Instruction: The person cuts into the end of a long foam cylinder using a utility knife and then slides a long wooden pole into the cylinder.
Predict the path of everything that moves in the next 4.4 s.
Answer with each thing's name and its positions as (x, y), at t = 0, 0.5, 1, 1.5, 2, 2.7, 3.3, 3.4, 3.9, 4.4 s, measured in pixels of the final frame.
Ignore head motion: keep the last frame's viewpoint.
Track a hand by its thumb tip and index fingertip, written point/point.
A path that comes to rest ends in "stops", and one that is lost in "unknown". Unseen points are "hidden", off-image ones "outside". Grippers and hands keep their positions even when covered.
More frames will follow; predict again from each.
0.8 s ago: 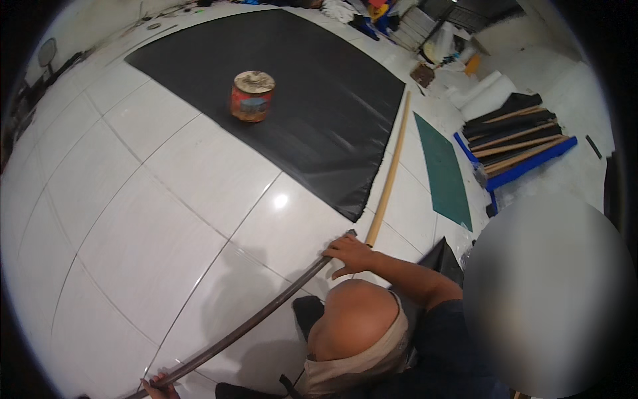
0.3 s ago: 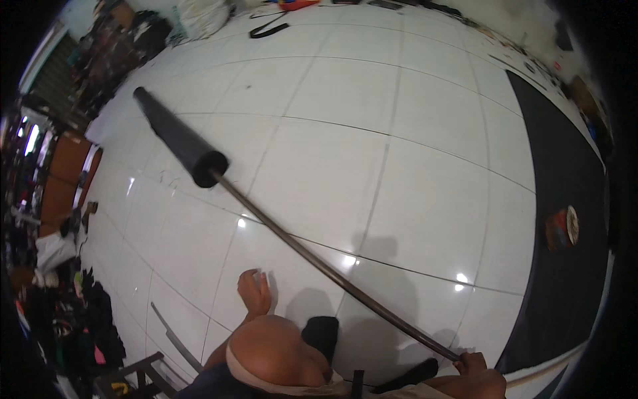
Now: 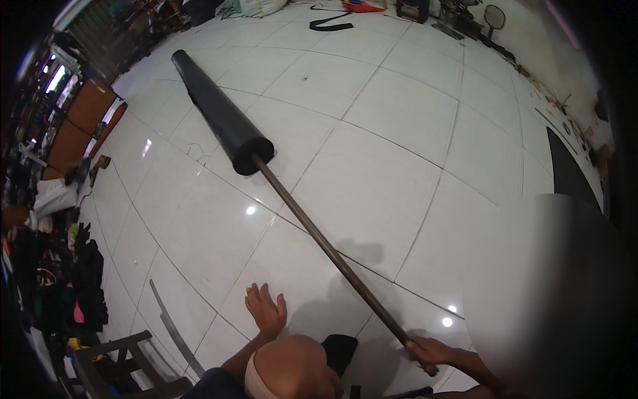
long brown pole with orange tip: (327, 247) (271, 178) (278, 195) stops
left hand: (281, 297)/(265, 286) (285, 303)/(268, 290) (284, 298)/(267, 285) (299, 357)/(294, 353) outside (294, 372)/(288, 382) outside outside outside/(460, 8) (502, 1)/(518, 50)
right hand: (408, 346)/(412, 351) (280, 189)/(291, 203) (364, 208)/(367, 199) outside (588, 294)/(562, 315) (560, 67)/(550, 76) outside outside outside outside

